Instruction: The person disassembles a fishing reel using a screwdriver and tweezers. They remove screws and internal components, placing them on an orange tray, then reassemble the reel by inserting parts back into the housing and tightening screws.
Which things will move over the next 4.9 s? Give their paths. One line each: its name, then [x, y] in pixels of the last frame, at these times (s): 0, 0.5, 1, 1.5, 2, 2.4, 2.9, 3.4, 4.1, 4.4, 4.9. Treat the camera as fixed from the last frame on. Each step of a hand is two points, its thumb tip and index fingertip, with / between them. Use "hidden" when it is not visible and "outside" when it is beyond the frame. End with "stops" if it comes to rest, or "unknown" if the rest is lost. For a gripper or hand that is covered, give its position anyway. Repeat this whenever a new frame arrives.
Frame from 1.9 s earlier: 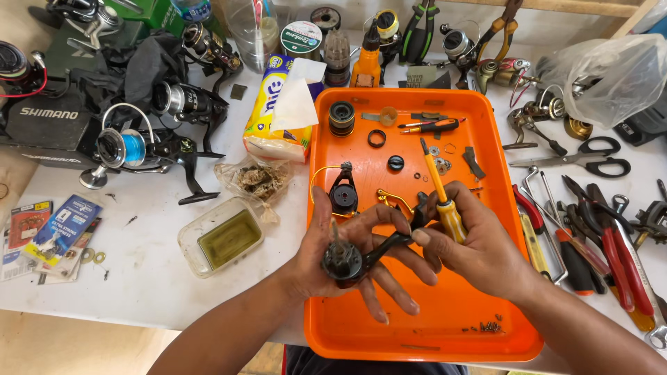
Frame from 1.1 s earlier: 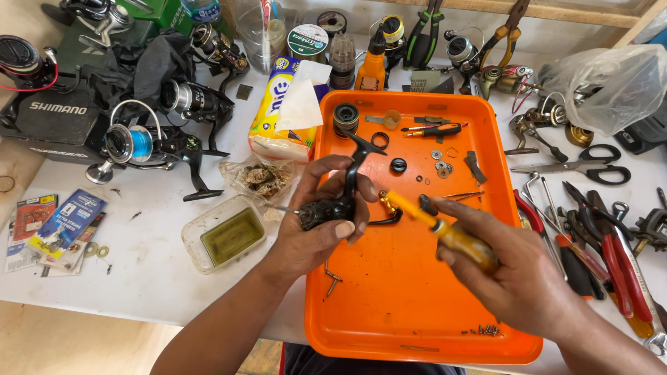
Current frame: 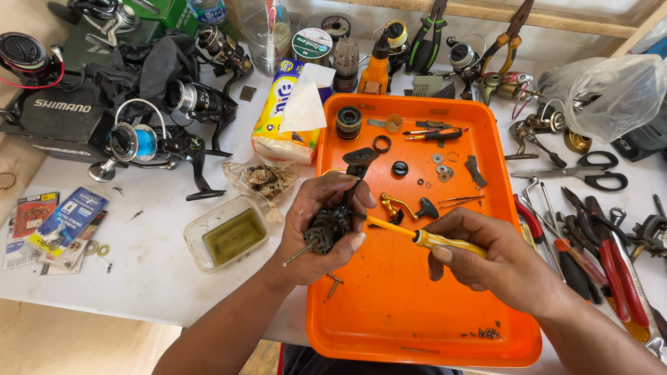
yellow screwdriver: [425, 239] [426, 238] [429, 243] [430, 227] [430, 231] [429, 226] [431, 221] [435, 240] [425, 233] [421, 240] [421, 243]
left hand: [358, 236]/[351, 186] [370, 231]/[370, 192] [369, 226]/[362, 181] [370, 228]/[360, 181] [368, 224]/[360, 178] [367, 221]/[358, 175] [362, 222]/[353, 181] [379, 246]/[368, 220] [375, 234]/[362, 218] [370, 233]/[358, 217] [369, 239]/[362, 222]
right hand: [437, 249]/[424, 243] [439, 246]/[431, 242] [439, 266]/[445, 216] [453, 239]/[462, 198] [492, 225]/[451, 205] [492, 225]/[451, 207] [460, 232]/[450, 213] [470, 245]/[458, 231] [461, 216]/[438, 226] [458, 241]/[439, 240] [469, 269]/[452, 229]

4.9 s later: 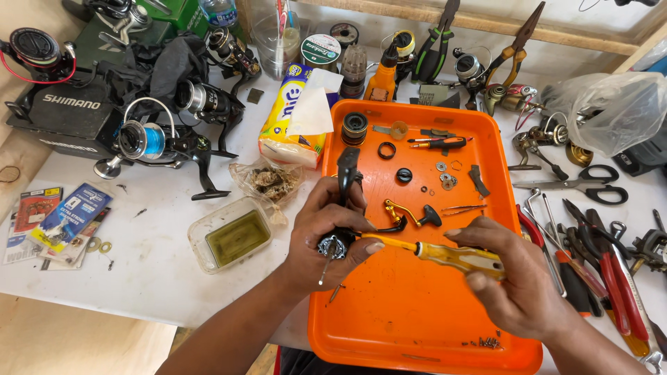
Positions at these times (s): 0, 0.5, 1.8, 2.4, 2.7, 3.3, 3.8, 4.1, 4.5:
black fishing reel body: [337, 236] [336, 233] [346, 215] [355, 219] [358, 219] [353, 212] stops
left hand: [377, 245]/[370, 228] [378, 240]/[370, 222] [305, 201]/[363, 217] [331, 206]/[366, 218] [333, 208]/[370, 220] [381, 210]/[367, 212] [367, 201]/[366, 212] [372, 201]/[367, 213] [354, 187]/[361, 208]
right hand: [475, 277]/[458, 237] [479, 260]/[480, 227] [459, 252]/[458, 235] [462, 270]/[449, 253] [490, 289]/[472, 231] [448, 279]/[467, 231] [467, 261]/[455, 233] [454, 263]/[455, 240] [452, 263]/[456, 249]

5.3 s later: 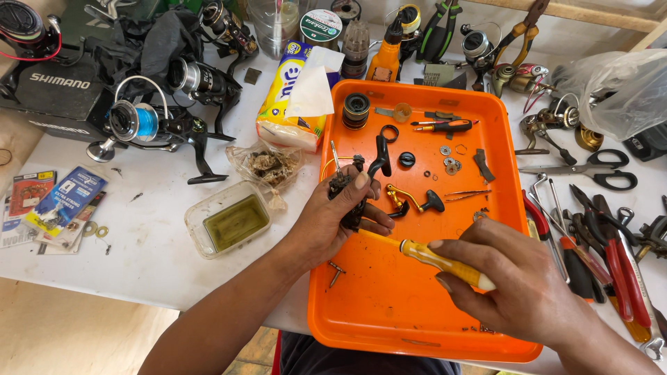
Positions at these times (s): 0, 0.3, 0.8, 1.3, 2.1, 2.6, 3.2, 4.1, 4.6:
left hand: [364, 178]/[372, 192] [359, 176]/[366, 187] [368, 180]/[382, 201] [371, 183]/[390, 195] [366, 184]/[368, 191] [361, 182]/[374, 197] [360, 180]/[373, 195] [356, 188]/[375, 197] [347, 185]/[370, 191]
right hand: [441, 272]/[438, 243] [438, 269]/[423, 247] [477, 277]/[449, 222] [451, 285]/[458, 227] [468, 297]/[461, 232] [454, 273]/[444, 243] [446, 271]/[454, 235] [449, 273]/[455, 228] [461, 256]/[444, 243]

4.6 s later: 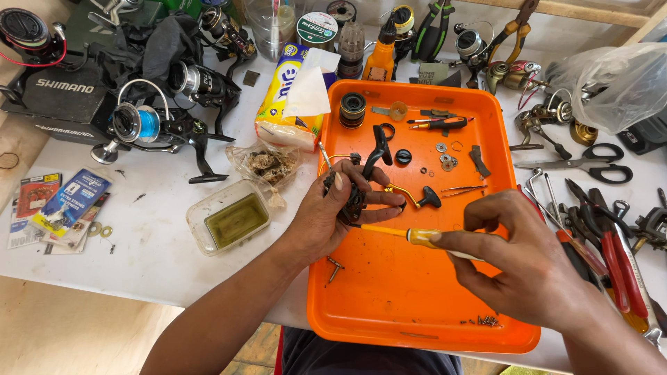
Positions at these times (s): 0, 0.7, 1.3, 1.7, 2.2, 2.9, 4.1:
black fishing reel body: [346, 196] [346, 206] [344, 208] [344, 204] [346, 195] [339, 193] [373, 227]
yellow screwdriver: [419, 236] [445, 218] [441, 220] [441, 216] [452, 206] [460, 197] [441, 220]
left hand: [342, 179]/[366, 186] [382, 229]/[366, 201] [383, 222]/[366, 204] [382, 220]/[369, 197] [314, 193]/[366, 187] [365, 195]/[368, 194] [405, 242]/[398, 231]
right hand: [454, 248]/[437, 235] [474, 233]/[475, 207] [487, 232]/[470, 202] [473, 237]/[477, 191] [480, 218]/[491, 202] [492, 211]/[500, 189] [412, 235]/[416, 240]

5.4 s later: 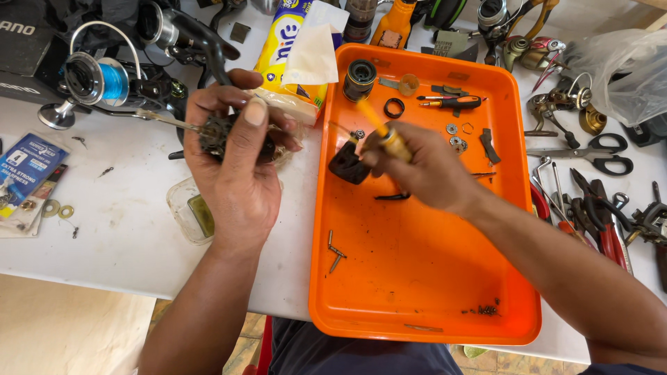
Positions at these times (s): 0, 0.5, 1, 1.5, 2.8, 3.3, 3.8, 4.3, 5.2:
black fishing reel body: [231, 138] [266, 144] [246, 146] [210, 142] [317, 168] [321, 171] [343, 180] [348, 176] [362, 188]
yellow screwdriver: [390, 139] [409, 120] [387, 166] [349, 182] [422, 196] [426, 195] [438, 205] [442, 203] [420, 205]
black reel rotor with gold bail wire: [349, 161] [384, 136] [380, 130] stops
left hand: [257, 110]/[244, 102] [292, 123]/[284, 119] [265, 119]/[256, 115] [220, 109]/[214, 109] [309, 170]/[331, 139] [328, 173]/[347, 145] [377, 192]/[376, 162] [380, 189]/[383, 158] [403, 207]/[394, 171]
right hand: [369, 156]/[366, 154] [393, 133]/[404, 126] [406, 158]/[388, 155] [360, 190]/[345, 180] [427, 217]/[429, 186] [429, 211]/[432, 183] [461, 212]/[447, 182] [444, 214]/[440, 176] [414, 215]/[418, 201]

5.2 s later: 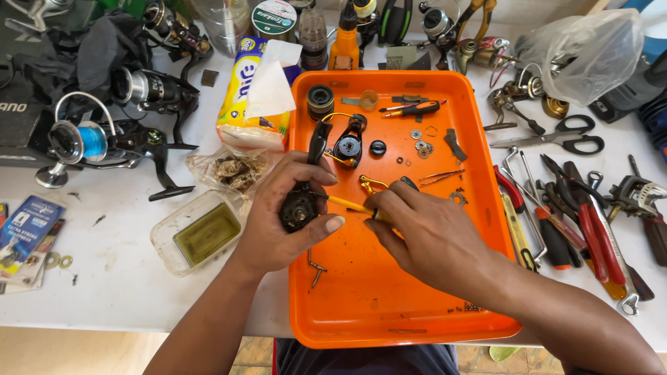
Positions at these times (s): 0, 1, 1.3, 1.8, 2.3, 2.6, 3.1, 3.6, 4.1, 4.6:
black fishing reel body: [302, 205] [310, 207] [311, 202] [279, 189] [250, 189] [244, 192] [259, 201] [308, 203] [300, 206] [307, 206]
yellow screwdriver: [375, 213] [372, 206] [374, 208] [382, 209] [341, 209] [327, 201] [356, 208] [366, 235] [377, 234] [372, 230]
left hand: [340, 217]/[333, 186] [322, 214]/[334, 155] [335, 207]/[346, 167] [309, 183]/[317, 159] [279, 177]/[282, 150] [256, 171]/[271, 152] [221, 172]/[281, 170] [256, 197]/[331, 184] [245, 197]/[326, 189] [274, 216]/[336, 194]
right hand: [370, 222]/[373, 209] [366, 212]/[365, 220] [361, 213]/[360, 216] [372, 212]/[367, 203] [350, 210]/[340, 199] [333, 205]/[329, 195] [358, 222]/[350, 217] [372, 256]/[340, 209] [376, 248]/[352, 217] [378, 241]/[369, 223]

